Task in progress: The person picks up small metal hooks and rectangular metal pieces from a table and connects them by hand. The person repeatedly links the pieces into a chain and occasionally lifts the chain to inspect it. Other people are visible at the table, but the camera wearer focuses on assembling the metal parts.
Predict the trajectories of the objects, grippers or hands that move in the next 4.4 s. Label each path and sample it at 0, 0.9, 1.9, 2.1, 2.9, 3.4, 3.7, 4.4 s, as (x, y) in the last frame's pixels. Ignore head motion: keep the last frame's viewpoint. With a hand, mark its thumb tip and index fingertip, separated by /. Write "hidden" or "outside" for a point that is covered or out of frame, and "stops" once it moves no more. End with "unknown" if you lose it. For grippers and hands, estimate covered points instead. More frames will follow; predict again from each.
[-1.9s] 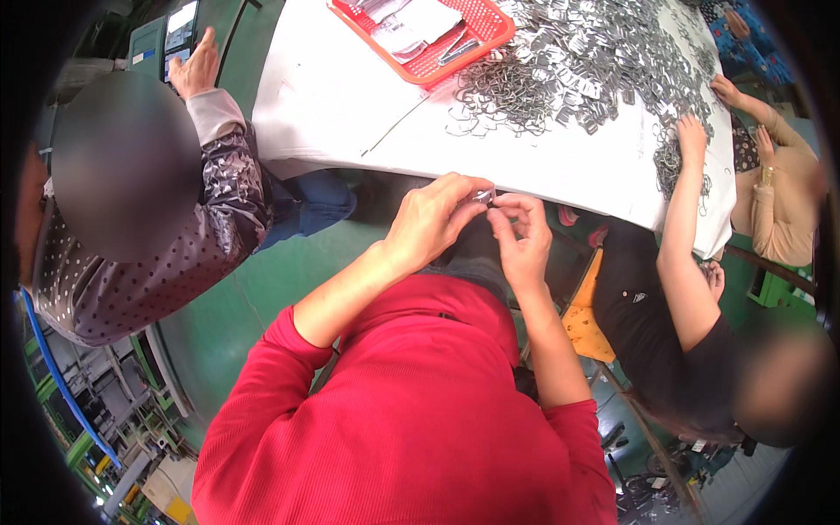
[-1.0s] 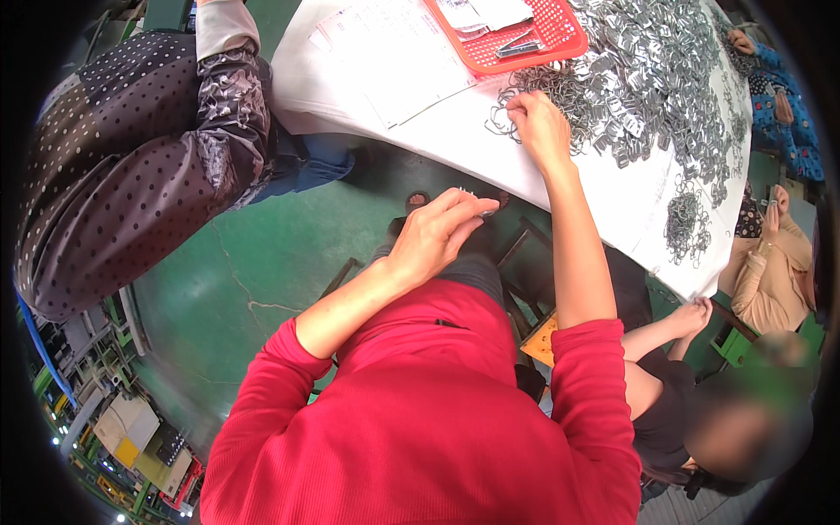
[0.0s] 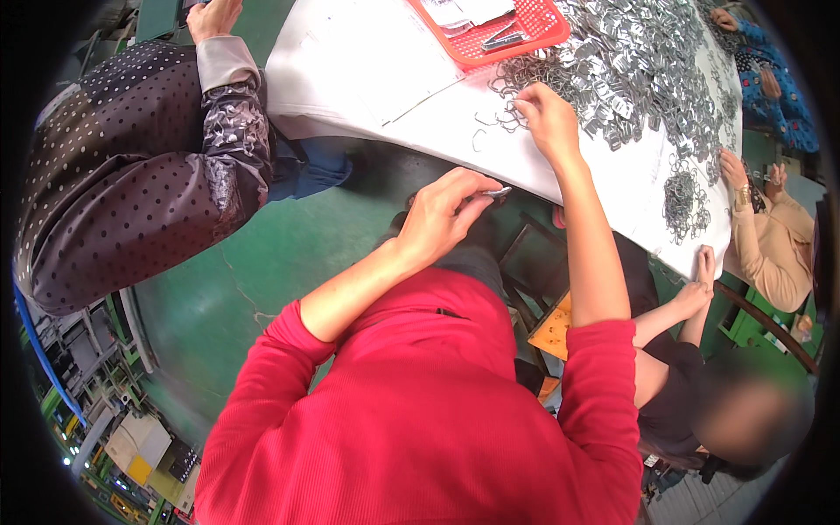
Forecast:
chain of linked metal pieces: (495, 193) (577, 226) (552, 213) (545, 207) (496, 189) (502, 191) (532, 201) (598, 221)
rectangular metal piece: hidden hidden (568, 180) (557, 196) (500, 193) (506, 194) (534, 200) hidden
small metal hook: (512, 104) (587, 241) (557, 222) hidden hidden hidden hidden hidden
small metal hook: hidden hidden hidden hidden hidden (529, 117) (569, 171) (613, 243)
left hand: (482, 200)/(491, 187) (564, 203)/(582, 189) (561, 181)/(559, 177) (546, 199)/(546, 195) (486, 204)/(486, 193) (491, 204)/(490, 194) (520, 210)/(519, 202) (589, 186)/(592, 179)
right hand: (519, 105)/(522, 98) (585, 247)/(596, 257) (558, 230)/(567, 236) (547, 219)/(555, 225) (518, 105)/(522, 105) (534, 117)/(541, 113) (575, 173)/(583, 169) (609, 251)/(623, 259)

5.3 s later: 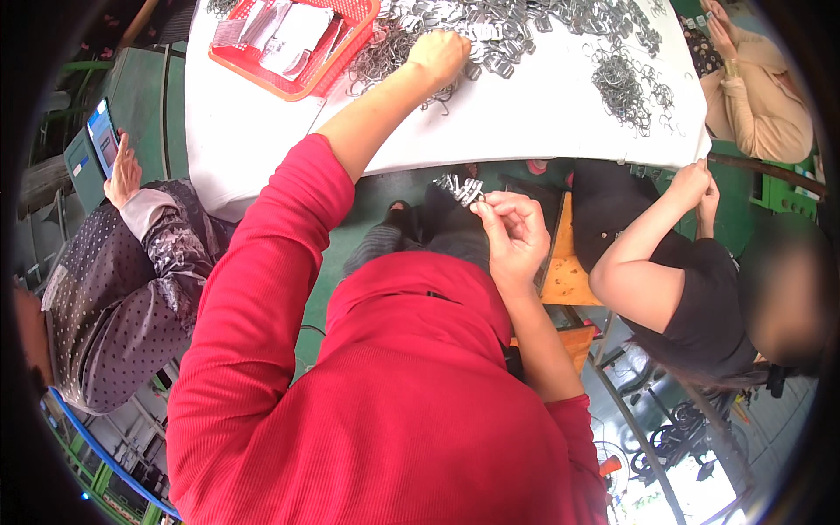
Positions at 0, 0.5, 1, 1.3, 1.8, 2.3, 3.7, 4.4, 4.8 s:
chain of linked metal pieces: (459, 188) (413, 194) (384, 193) (377, 195) (381, 196) (425, 189) (472, 186) (382, 207) (344, 211)
rectangular metal piece: hidden (406, 135) (388, 184) (379, 193) (387, 194) (428, 187) hidden hidden hidden
rectangular metal piece: hidden hidden hidden hidden hidden hidden (481, 162) (388, 209) (369, 219)
small metal hook: hidden hidden hidden hidden hidden (441, 194) (479, 192) hidden hidden
left hand: (448, 51)/(454, 47) (393, 133)/(395, 127) (379, 199)/(377, 190) (373, 212)/(366, 202) (376, 211)/(372, 203) (416, 204)/(412, 196) (472, 160)/(468, 153) (379, 221)/(374, 210) (363, 230)/(357, 222)
right hand: (483, 207)/(495, 208) (428, 199)/(437, 199) (392, 202)/(403, 198) (391, 128)/(395, 124) (377, 95)/(383, 90) (453, 198)/(464, 179) (484, 201)/(494, 198) (392, 117)/(395, 111) (357, 81)/(353, 72)

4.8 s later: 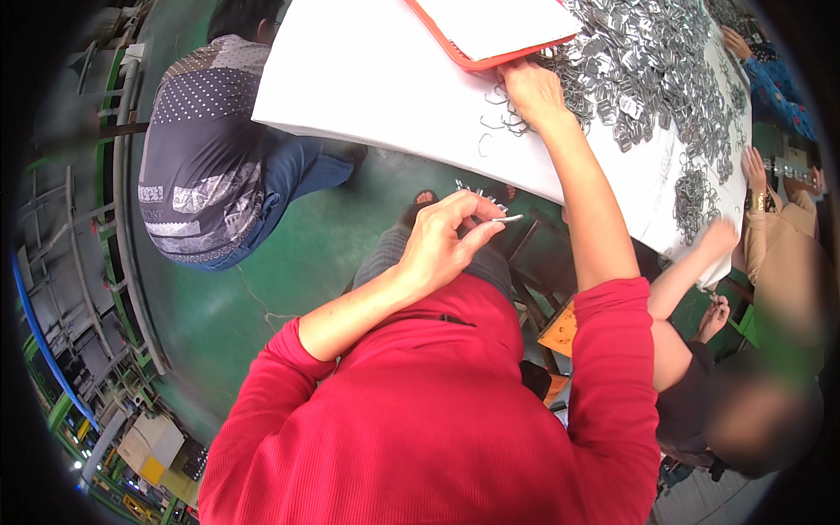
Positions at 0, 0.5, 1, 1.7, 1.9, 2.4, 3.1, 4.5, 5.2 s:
chain of linked metal pieces: (486, 199) (535, 201) (572, 215) (610, 223) (609, 222) (589, 213) (545, 206) (530, 201) (525, 191)
rectangular metal piece: (508, 219) (539, 202) (575, 215) hidden hidden hidden hidden hidden hidden
small metal hook: hidden (557, 110) (586, 227) (621, 246) (618, 242) (596, 224) (552, 213) hidden hidden
pile of metal hooks: (554, 85) (554, 85) (554, 85) (554, 85) (554, 85) (554, 85) (554, 85) (555, 92) (465, 58)
left hand: (497, 226)/(494, 217) (529, 209)/(525, 200) (563, 220)/(567, 208) (605, 145)/(602, 129) (590, 112)/(587, 96) (571, 98)/(565, 94) (536, 89)/(533, 84) (515, 217)/(519, 210) (516, 218)/(518, 211)
right hand: (508, 81)/(507, 70) (561, 110)/(563, 104) (596, 230)/(590, 227) (619, 252)/(620, 249) (617, 248)/(618, 246) (596, 231)/(595, 229) (555, 220)/(552, 216) (559, 123)/(586, 105) (485, 71)/(510, 49)

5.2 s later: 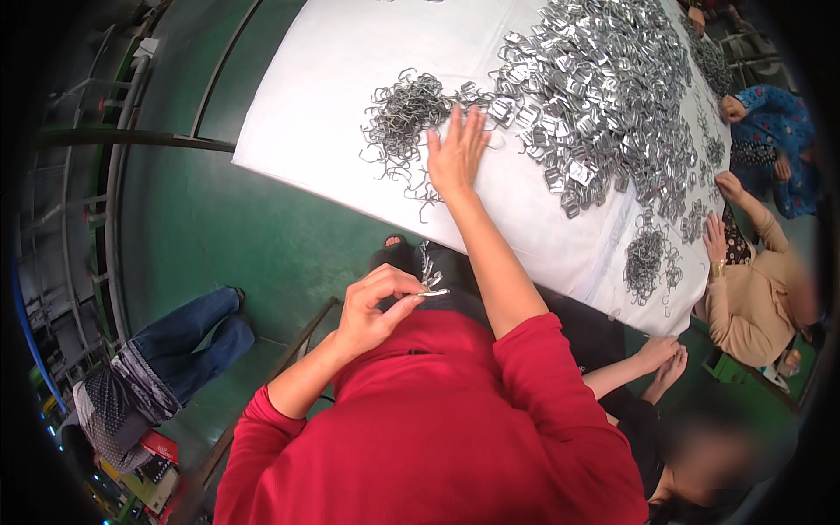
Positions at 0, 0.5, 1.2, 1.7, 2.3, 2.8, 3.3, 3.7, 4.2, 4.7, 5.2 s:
chain of linked metal pieces: (429, 272) (406, 253) (343, 228) (350, 229) (347, 241) (356, 262) (376, 282) (413, 313) (438, 319) (414, 281) (381, 248)
rectangular metal piece: (434, 293) (409, 278) (353, 260) (354, 262) (357, 274) (362, 282) (395, 301) hidden hidden hidden hidden
rectangular metal piece: hidden hidden hidden hidden hidden hidden hidden hidden hidden (437, 241) (389, 250)
small metal hook: hidden hidden hidden hidden hidden (466, 162) (392, 310) (422, 335) (442, 348) (416, 296) hidden
pile of metal hooks: (407, 115) (355, 108) (365, 110) stops
left hand: (417, 298)/(418, 292) (392, 281)/(393, 274) (339, 256)/(345, 254) (338, 258)/(341, 254) (341, 269)/(346, 266) (344, 275)/(351, 271) (378, 291)/(385, 288) (419, 278)/(434, 276) (503, 135)/(509, 129) (421, 234)/(446, 229) (368, 251)/(404, 246)
right hand: (423, 131)/(454, 105) (370, 121)/(371, 103) (525, 121)/(540, 125) (478, 128)/(486, 135) (491, 125)/(501, 131) (467, 166)/(477, 165) (393, 322)/(418, 326) (415, 339)/(426, 357) (433, 352)/(441, 372) (413, 301)/(421, 315) (378, 261)/(389, 270)

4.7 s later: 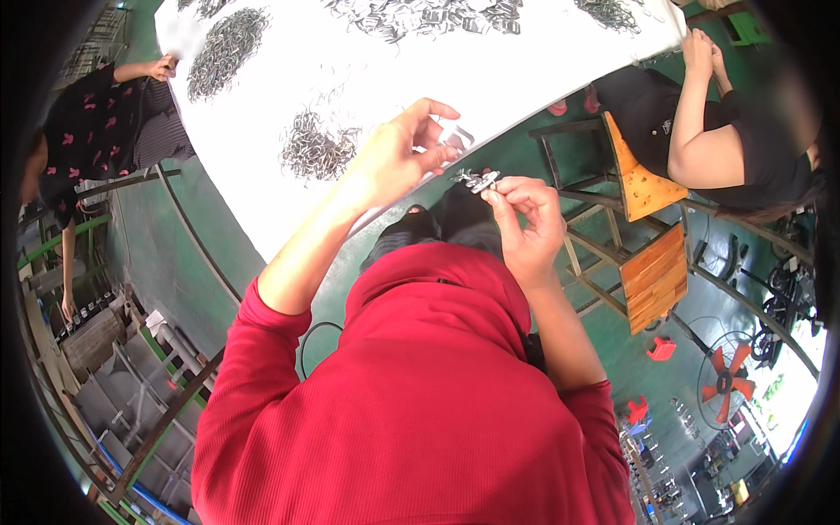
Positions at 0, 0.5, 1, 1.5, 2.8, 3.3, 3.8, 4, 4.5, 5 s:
chain of linked metal pieces: (478, 180) (429, 187) (419, 209) (440, 200) (499, 167) (477, 183) (420, 202) (377, 211) (364, 221) (364, 219)
rectangular metal piece: (458, 140) (433, 179) (422, 209) (444, 197) hidden hidden hidden hidden hidden hidden
rectangular metal piece: hidden hidden hidden hidden (386, 37) (479, 159) (426, 199) (401, 217) (396, 240) (393, 239)
small metal hook: hidden hidden (361, 62) (445, 114) (529, 187) (479, 185) hidden hidden hidden hidden
left hand: (442, 149)/(453, 127) (422, 198)/(438, 163) (413, 224)/(423, 201) (433, 215)/(443, 191) (384, 41)/(380, 29) (467, 166)/(475, 157) (414, 214)/(421, 197) (398, 234)/(396, 215) (395, 257)/(391, 239) (390, 253)/(391, 236)
right hand: (495, 194)/(511, 195) (441, 201)/(454, 195) (368, 61)/(372, 59) (447, 111)/(455, 93) (528, 198)/(552, 203) (484, 197)/(503, 203) (434, 215)/(452, 210) (445, 164)/(449, 152) (345, 80)/(347, 76) (340, 89)/(344, 83)

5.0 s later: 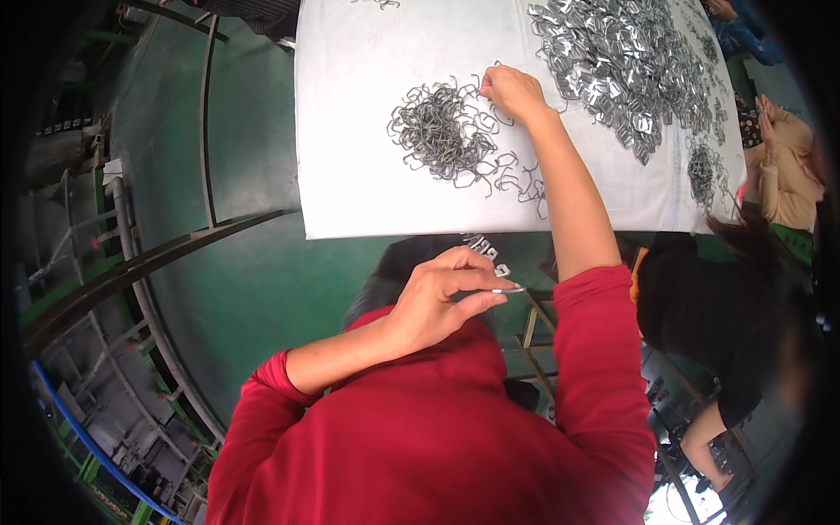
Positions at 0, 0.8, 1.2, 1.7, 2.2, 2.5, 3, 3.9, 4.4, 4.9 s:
chain of linked metal pieces: (488, 253) (572, 268) (618, 288) (619, 286) (599, 289) (566, 284) (514, 279) (446, 274) (453, 279) (457, 284)
rectangular metal piece: (509, 290) (585, 265) hidden hidden hidden hidden hidden hidden hidden hidden
rectangular metal piece: hidden hidden hidden hidden (590, 200) (586, 272) (522, 296) (462, 302) (468, 310) (480, 314)
small metal hook: (479, 89) (591, 277) (629, 292) (632, 310) (602, 309) hidden hidden hidden hidden hidden
left hand: (498, 300)/(509, 287) (564, 274)/(588, 258) (593, 286)/(626, 276) (558, 89)/(560, 82) (589, 196)/(582, 189) (577, 275)/(584, 260) (506, 303)/(516, 292) (450, 313)/(456, 299) (458, 322)/(465, 308) (468, 325)/(475, 310)
right hand: (484, 91)/(490, 88) (599, 289)/(614, 288) (624, 303)/(635, 315) (627, 320)/(638, 335) (596, 316)/(611, 330) (567, 295)/(583, 311) (541, 270)/(549, 271) (506, 121)/(504, 117) (497, 122)/(498, 120) (492, 135)/(497, 135)

